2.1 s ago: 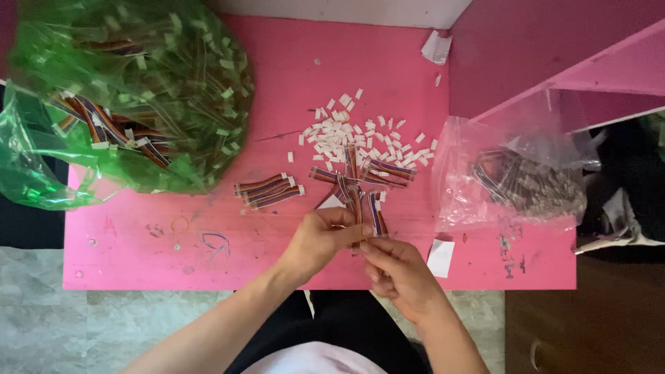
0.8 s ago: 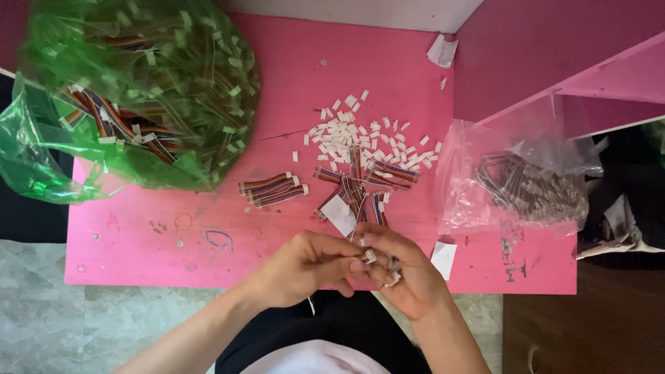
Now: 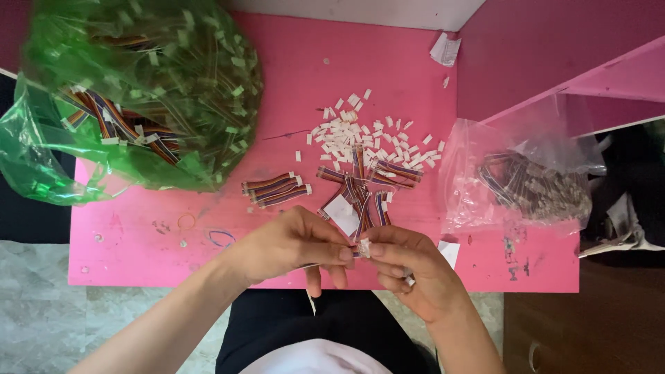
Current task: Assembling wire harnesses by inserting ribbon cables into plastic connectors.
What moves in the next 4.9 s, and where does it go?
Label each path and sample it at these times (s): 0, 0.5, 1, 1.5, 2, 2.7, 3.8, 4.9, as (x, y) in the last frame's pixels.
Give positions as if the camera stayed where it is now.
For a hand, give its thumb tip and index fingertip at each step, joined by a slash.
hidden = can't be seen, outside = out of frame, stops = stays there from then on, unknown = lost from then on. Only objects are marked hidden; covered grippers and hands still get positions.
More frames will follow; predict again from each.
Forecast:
multicolored ribbon cable: (348, 255) (350, 252) (348, 248) (347, 246) (341, 245) (342, 242) (330, 239) (284, 202)
small white plastic connector: (365, 248) (365, 246) (360, 245) (358, 244) (355, 249) (355, 243) (345, 239) (309, 196)
handful of white plastic connectors: (409, 279) (410, 278) (409, 278) (400, 248) (393, 252) (390, 251) (378, 250) hidden
left hand: (344, 256)/(350, 265) (346, 251)/(351, 262) (343, 251)/(347, 260) (343, 250)/(347, 256) (338, 250)/(336, 245) (340, 252)/(335, 257) (334, 244)/(327, 247) (377, 241)/(384, 245)
right hand: (378, 251)/(367, 240) (380, 248)/(368, 238) (376, 247)/(364, 237) (368, 248)/(362, 238) (362, 254)/(358, 244) (359, 248)/(355, 240) (348, 248)/(345, 237) (380, 251)/(375, 253)

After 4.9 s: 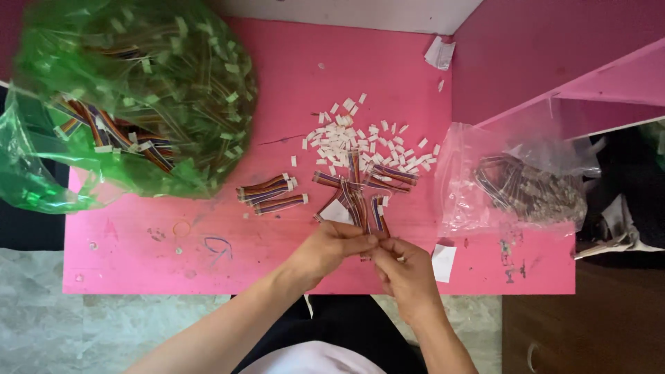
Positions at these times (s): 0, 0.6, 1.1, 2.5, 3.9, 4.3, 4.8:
multicolored ribbon cable: (365, 218) (359, 209) (347, 239) (348, 247) (345, 251) (340, 246) (337, 244)
handful of white plastic connectors: hidden (394, 258) hidden (374, 267) (393, 273) (385, 255) (381, 251)
left hand: (372, 241)/(380, 246) (359, 222)/(375, 224) (351, 209)/(367, 212) (344, 248)/(355, 256) (340, 258)/(340, 264) (339, 253)/(335, 261) (331, 250)/(330, 252)
right hand: (376, 252)/(371, 254) (360, 248)/(356, 247) (367, 265)/(359, 259) (364, 250)/(350, 240) (371, 253)/(357, 240) (354, 253)/(352, 242) (348, 248)/(344, 239)

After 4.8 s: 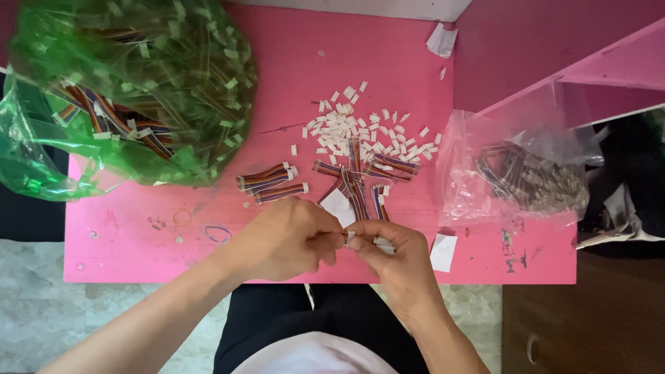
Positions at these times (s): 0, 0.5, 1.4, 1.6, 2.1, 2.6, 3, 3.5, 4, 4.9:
multicolored ribbon cable: (341, 238) (337, 244) (277, 176) (263, 192) stops
multicolored ribbon cable: (380, 205) (380, 205) (381, 209) (388, 205) (387, 205) (369, 205) (356, 255) (361, 223) (361, 241) (349, 260)
small white plastic connector: (350, 238) (344, 246) (294, 188) (284, 175) stops
small white plastic connector: hidden hidden hidden hidden hidden hidden hidden hidden (368, 238) (366, 256)
handful of white plastic connectors: (384, 245) (378, 252) hidden hidden hidden hidden hidden (399, 254) (397, 269) (402, 278)
left hand: (335, 244)/(333, 246) (329, 247)/(328, 244) (284, 193)/(286, 167) (314, 213)/(314, 195) (336, 232)/(336, 226) (372, 226)/(381, 230) (373, 231)/(383, 241) (359, 227)/(371, 233) (356, 247)/(365, 255) (347, 264)/(346, 276)
right hand: (351, 243)/(347, 234) (346, 252)/(344, 242) (373, 231)/(390, 229) (381, 224)/(391, 223) (399, 221)/(404, 208) (379, 240)/(369, 238) (393, 214)/(373, 216) (394, 230)/(376, 210) (380, 235)/(359, 225) (379, 258)/(362, 246)

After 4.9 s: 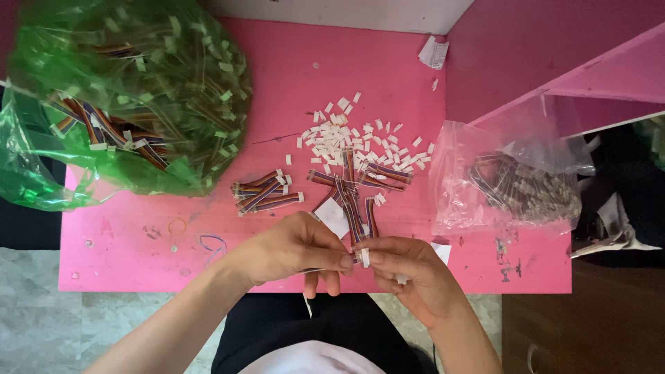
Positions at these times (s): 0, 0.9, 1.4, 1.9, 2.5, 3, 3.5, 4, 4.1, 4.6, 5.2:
multicolored ribbon cable: (348, 259) (347, 260) (345, 267) (345, 264) (342, 273) (331, 272) (343, 258) (345, 249) (347, 251) (347, 254) (344, 260)
small white plastic connector: (365, 257) (361, 255) (358, 265) (358, 261) (356, 271) (354, 264) (354, 258) (355, 249) (356, 251) (359, 249) (359, 256)
handful of white plastic connectors: (401, 278) (399, 261) (396, 263) (396, 262) (394, 266) (393, 263) (394, 263) (390, 262) (391, 262) (394, 258) (396, 261)
left hand: (346, 264)/(346, 276) (347, 263)/(341, 275) (341, 267)/(340, 280) (345, 268)/(344, 278) (340, 277)/(343, 287) (339, 271)/(339, 284) (344, 270)/(335, 280) (342, 258)/(331, 259) (339, 264)/(335, 258) (343, 243)/(346, 260) (346, 251)/(345, 266)
right hand: (378, 258)/(361, 248) (373, 259)/(362, 249) (368, 268)/(358, 258) (372, 264)/(362, 255) (368, 273)/(358, 263) (365, 266)/(358, 259) (364, 263)/(358, 254) (357, 260)/(353, 252) (358, 260)/(354, 249) (366, 259)/(359, 245) (367, 264)/(360, 254)

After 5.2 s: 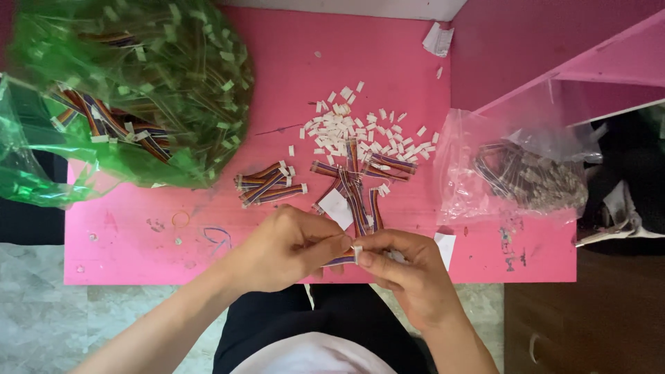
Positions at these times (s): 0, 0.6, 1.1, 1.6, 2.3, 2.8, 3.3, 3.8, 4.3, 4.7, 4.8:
multicolored ribbon cable: (342, 258) (347, 254) (345, 256) (340, 254) (334, 240) (261, 176) (237, 202) stops
multicolored ribbon cable: (375, 209) (375, 209) (375, 209) (375, 209) (375, 209) (377, 209) (366, 224) (341, 237) (331, 275) (341, 259) (342, 262)
small white plastic connector: (357, 252) (358, 250) (357, 251) (351, 251) (346, 243) (285, 168) (266, 204) stops
handful of white plastic connectors: (396, 256) (396, 253) (397, 254) (392, 258) hidden hidden hidden hidden hidden (380, 271) (381, 272)
left hand: (345, 247)/(344, 261) (338, 253)/(343, 257) (338, 250)/(341, 257) (339, 260)/(331, 264) (336, 244)/(328, 247) (297, 199)/(292, 174) (357, 232)/(370, 236) (335, 217)/(353, 221) (348, 253)/(357, 262) (329, 259)/(341, 261) (335, 263)/(346, 266)
right hand: (366, 259)/(360, 249) (370, 252)/(363, 240) (370, 254)/(363, 241) (356, 256)/(352, 247) (354, 249)/(351, 237) (373, 229)/(391, 225) (376, 250)/(366, 253) (343, 272)/(331, 277) (370, 241)/(350, 241) (370, 250)/(354, 237) (369, 251)/(350, 240)

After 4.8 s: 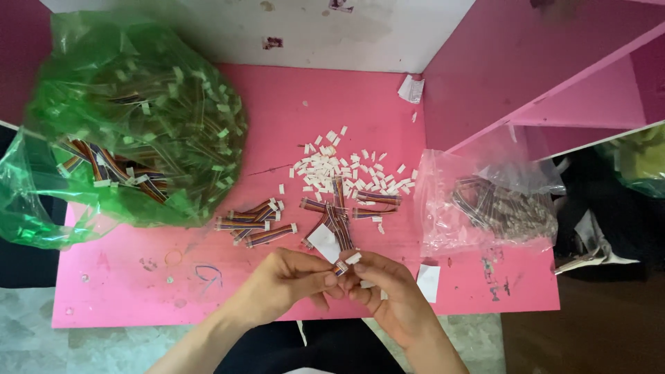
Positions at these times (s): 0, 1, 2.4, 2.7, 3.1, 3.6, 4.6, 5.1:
multicolored ribbon cable: (337, 271) (349, 290) (335, 279) (336, 282) (333, 282) (334, 281) (326, 263) (263, 216)
small white plastic connector: (353, 259) (359, 289) (345, 280) (344, 282) (344, 282) (343, 282) (337, 267) hidden
handful of white plastic connectors: (374, 288) (378, 304) hidden (381, 282) (379, 281) (378, 281) hidden hidden
left hand: (331, 278)/(341, 282) (341, 293)/(350, 305) (331, 282)/(334, 288) (327, 280)/(328, 289) (329, 283)/(329, 295) (332, 283)/(330, 297) (313, 275)/(319, 273) (293, 238)/(292, 222)
right hand: (362, 268)/(344, 259) (361, 283)/(342, 264) (356, 283)/(348, 269) (353, 285)/(347, 272) (351, 285)/(346, 275) (349, 283)/(344, 273) (340, 274)/(337, 263) (348, 271)/(358, 269)

